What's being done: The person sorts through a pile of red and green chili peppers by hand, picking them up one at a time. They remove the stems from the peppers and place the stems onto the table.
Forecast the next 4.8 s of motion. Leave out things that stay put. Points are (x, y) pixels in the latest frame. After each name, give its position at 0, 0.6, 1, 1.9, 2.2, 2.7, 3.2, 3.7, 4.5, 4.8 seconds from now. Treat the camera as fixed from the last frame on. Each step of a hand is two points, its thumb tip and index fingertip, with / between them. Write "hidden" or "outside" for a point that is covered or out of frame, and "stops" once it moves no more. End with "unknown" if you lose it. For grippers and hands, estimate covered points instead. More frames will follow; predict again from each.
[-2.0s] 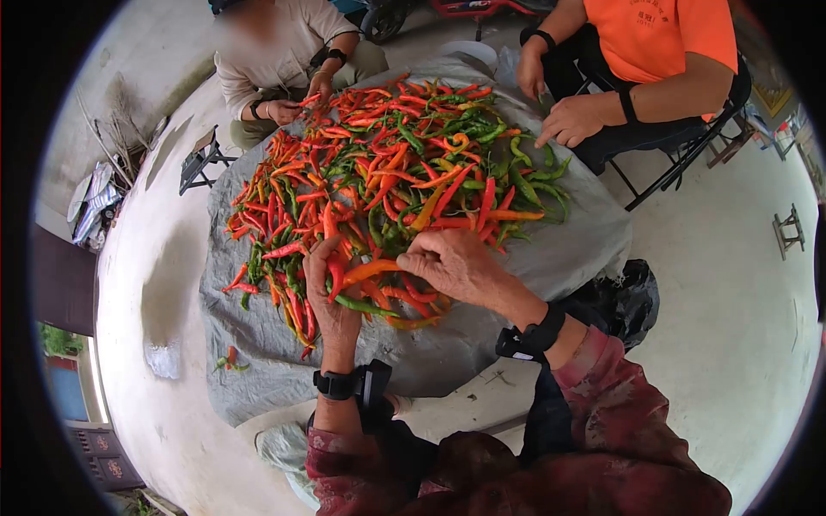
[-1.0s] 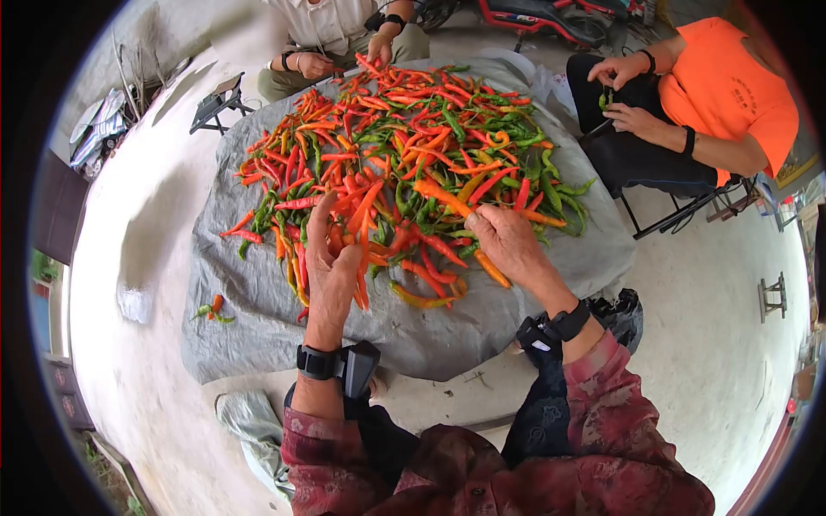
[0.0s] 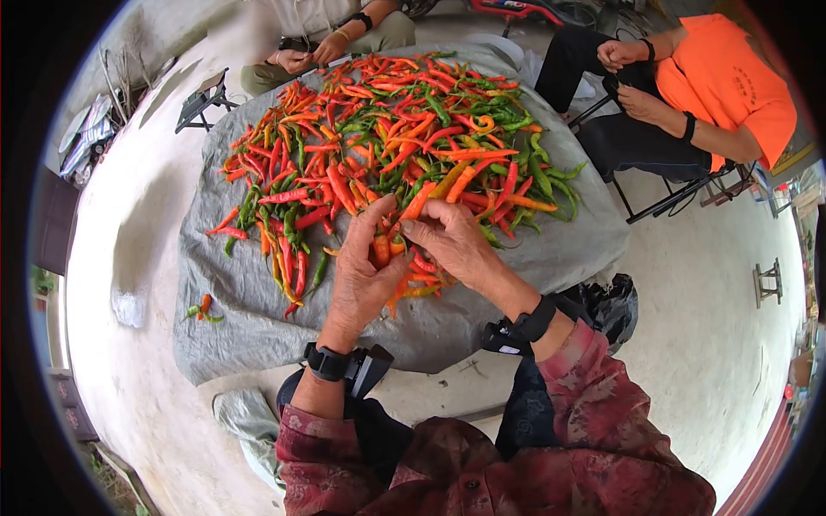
long orange chili: (417, 203) (432, 188) (433, 190) (461, 201) (461, 201) (461, 201) (461, 201) (461, 201) hidden hidden
small orange-red chili: hidden hidden hidden (399, 231) (429, 201) hidden hidden hidden hidden hidden
curved orange chili: hidden hidden hidden (368, 220) (369, 224) (375, 245) (463, 170) (445, 179) hidden hidden
pointed orange chili: (394, 292) (373, 292) (386, 310) (376, 274) (355, 271) (363, 266) (370, 262) (377, 258) (398, 235) hidden
left hand: (408, 256)/(389, 199) (366, 243)/(363, 217) (414, 247)/(402, 214) (342, 213)/(348, 206) (322, 219)/(333, 201) (330, 218)/(327, 185) (356, 245)/(348, 209) (363, 267)/(366, 230) (375, 262)/(367, 248) (420, 273)/(417, 259)
right hand: (404, 222)/(407, 229) (427, 190)/(425, 183) (437, 184)/(429, 189) (388, 253)/(400, 228) (411, 200)/(413, 193) (374, 274)/(393, 265) (458, 185)/(473, 168) (395, 270)/(384, 232) (459, 194)/(464, 160) (411, 258)/(402, 246)

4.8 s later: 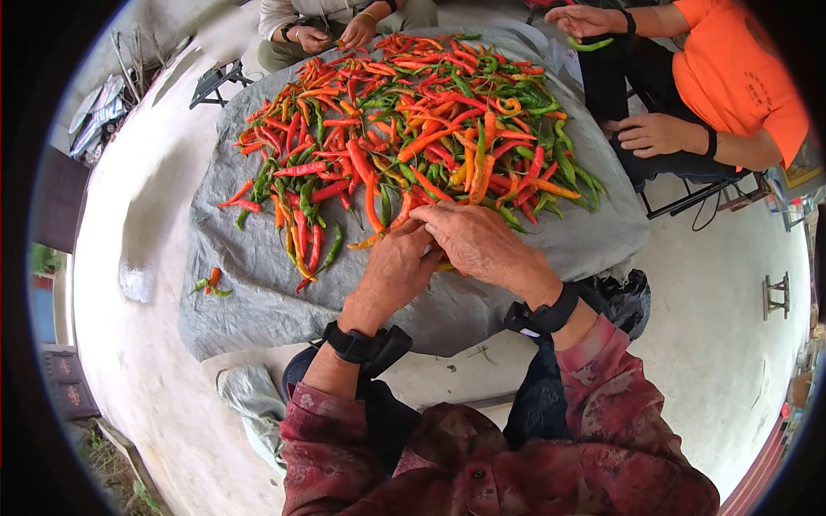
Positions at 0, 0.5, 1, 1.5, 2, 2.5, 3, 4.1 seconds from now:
thin red chili: hidden hidden hidden hidden (397, 125) (442, 192) (456, 201) hidden
long light green chili: hidden hidden hidden hidden hidden (441, 158) (441, 158) (480, 138)
left hand: (441, 252)/(438, 237) (361, 180)/(344, 154) (392, 152)/(361, 143) (360, 133)/(353, 121) (391, 172)/(383, 140) (429, 220)/(428, 192) (462, 292)/(469, 262) (391, 227)/(385, 215)
right hand: (433, 235)/(424, 222) (445, 246)/(449, 235) (458, 249)/(451, 236) (458, 256)/(453, 244) (455, 255)/(449, 242) (456, 204)/(465, 200) (467, 169)/(456, 145) (476, 132)/(472, 138)

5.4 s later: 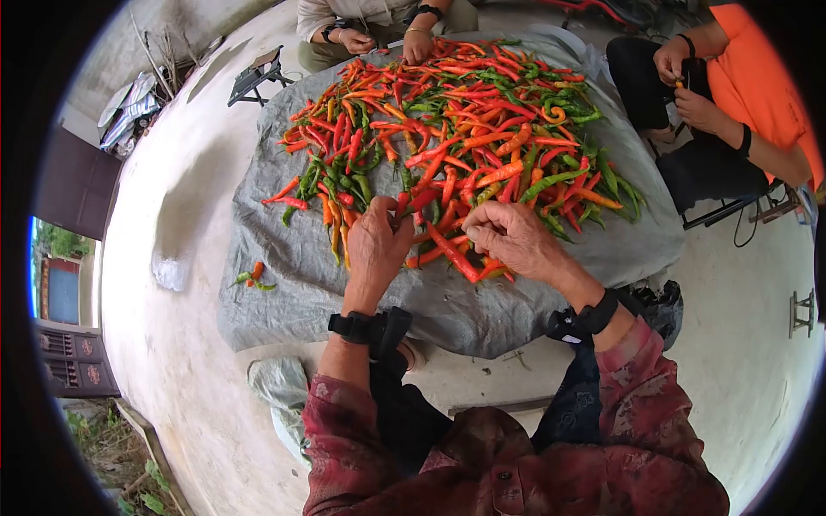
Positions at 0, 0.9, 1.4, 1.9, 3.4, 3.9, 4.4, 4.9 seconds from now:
small green chili: hidden hidden (440, 167) (519, 152) (521, 158) hidden hidden hidden
yellow-green chili: hidden hidden hidden hidden (367, 200) (452, 200) (445, 201) (492, 149)
left hand: (408, 221)/(392, 207) (404, 200)/(406, 179) (447, 188)/(448, 186) (419, 233)/(432, 205) (379, 218)/(359, 185) (449, 223)/(435, 184) (429, 211)/(425, 190) (386, 194)/(413, 190)
right hand: (469, 230)/(467, 230) (480, 236)/(482, 232) (471, 227)/(478, 225) (488, 180)/(505, 171) (518, 176)/(535, 134) (491, 202)/(487, 178) (473, 209)/(477, 191) (504, 175)/(511, 162)

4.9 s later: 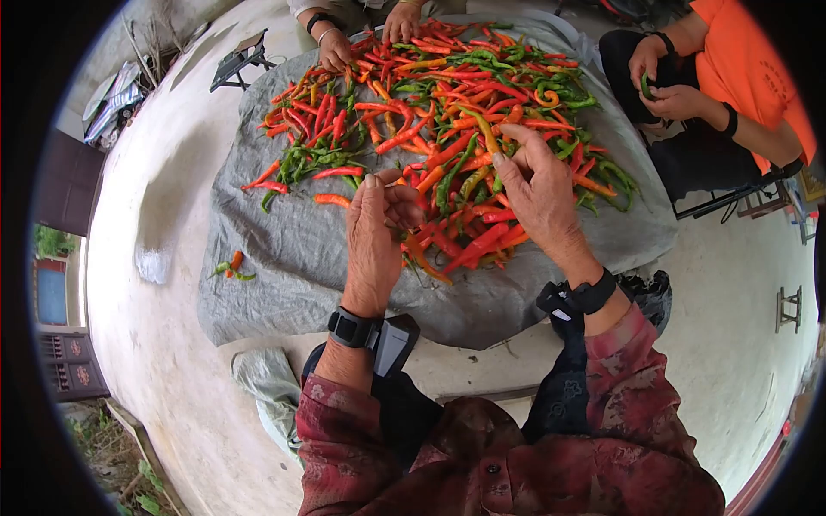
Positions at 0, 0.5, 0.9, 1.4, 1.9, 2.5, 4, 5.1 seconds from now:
yellow-green chili: (484, 130) (490, 165) (490, 165) (490, 165) hidden hidden hidden hidden
dark green chili: hidden hidden hidden (351, 133) (403, 177) (428, 183) hidden hidden
straight red chili: hidden hidden hidden hidden hidden hidden (447, 147) (471, 126)
curved green chili: hidden hidden hidden hidden hidden hidden (384, 210) (433, 174)
left hand: (371, 176)/(399, 171) (349, 175)/(382, 169) (322, 159)/(325, 133) (373, 146)/(354, 127) (426, 182)/(421, 170) (361, 189)/(367, 147) (445, 178)/(443, 160) (421, 192)/(413, 161)
right hand: (497, 157)/(505, 143) (432, 251)/(436, 228) (452, 223)/(458, 216) (459, 223)/(461, 216) (483, 181)/(483, 176) (476, 192)/(477, 189) (476, 193)/(480, 177) (471, 184)/(471, 175)

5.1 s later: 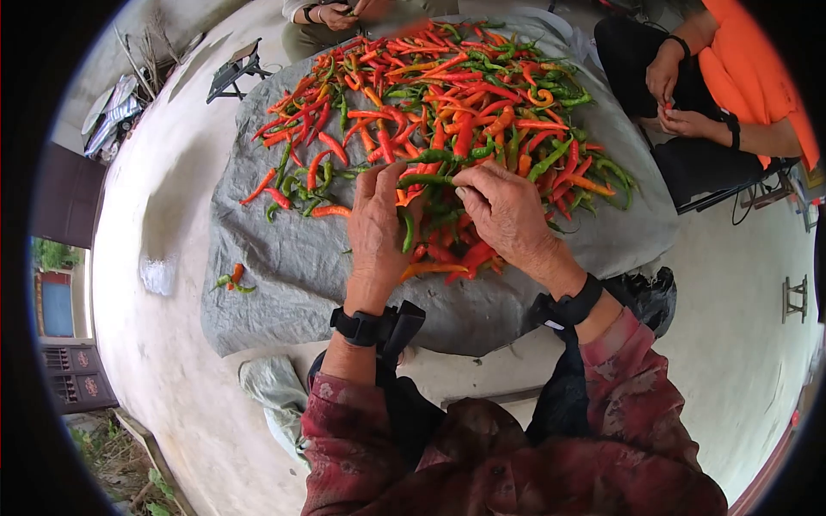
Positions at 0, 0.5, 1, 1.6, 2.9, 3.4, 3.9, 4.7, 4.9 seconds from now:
curved green chili: (426, 181) (454, 161) (450, 167) (450, 167) (450, 167) (450, 167) hidden hidden hidden
left hand: (413, 201)/(404, 170) (432, 214)/(421, 180) (306, 176)/(274, 167) (379, 162)/(363, 153) (304, 159)/(287, 140) (335, 136)/(322, 129) (480, 198)/(496, 154) (347, 200)/(323, 168) (325, 214)/(307, 185)
right hand: (462, 191)/(462, 181) (433, 220)/(426, 177) (449, 228)/(436, 200) (450, 232)/(438, 201) (475, 242)/(465, 227) (490, 241)/(481, 220) (512, 249)/(514, 240) (617, 308)/(617, 296) (625, 259)/(618, 253)

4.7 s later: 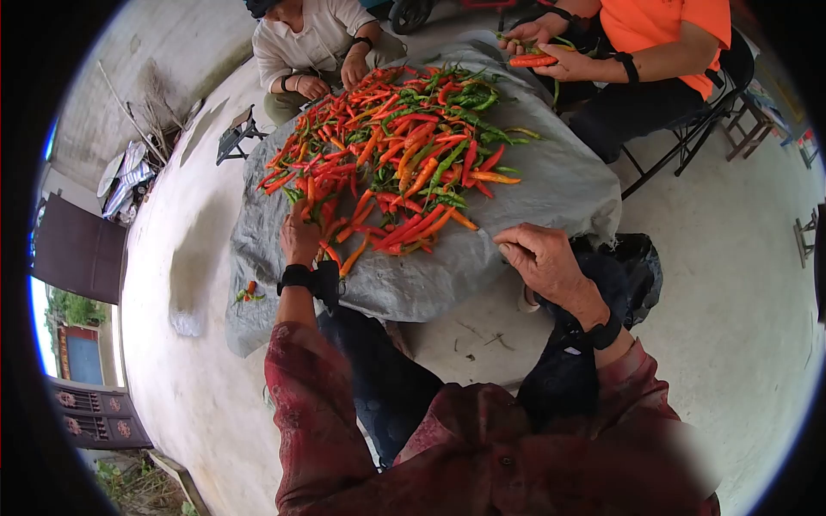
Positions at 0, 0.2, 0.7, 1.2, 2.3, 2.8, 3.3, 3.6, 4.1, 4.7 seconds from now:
left hand: (320, 220)/(301, 200) (306, 231)/(292, 213) (330, 261)/(306, 235) (373, 184)/(372, 169) (218, 183)/(223, 169) (277, 205)/(278, 198) (278, 202)/(278, 197) (302, 201)/(300, 193) (347, 228)/(342, 220) (357, 228)/(348, 215)
right hand: (503, 246)/(498, 236) (520, 211)/(516, 209) (497, 211)/(492, 214) (474, 226)/(472, 225) (428, 182)/(412, 173) (421, 127)/(405, 100) (362, 149)/(350, 130) (358, 197)/(333, 191) (405, 203)/(362, 167) (385, 219)/(373, 186)

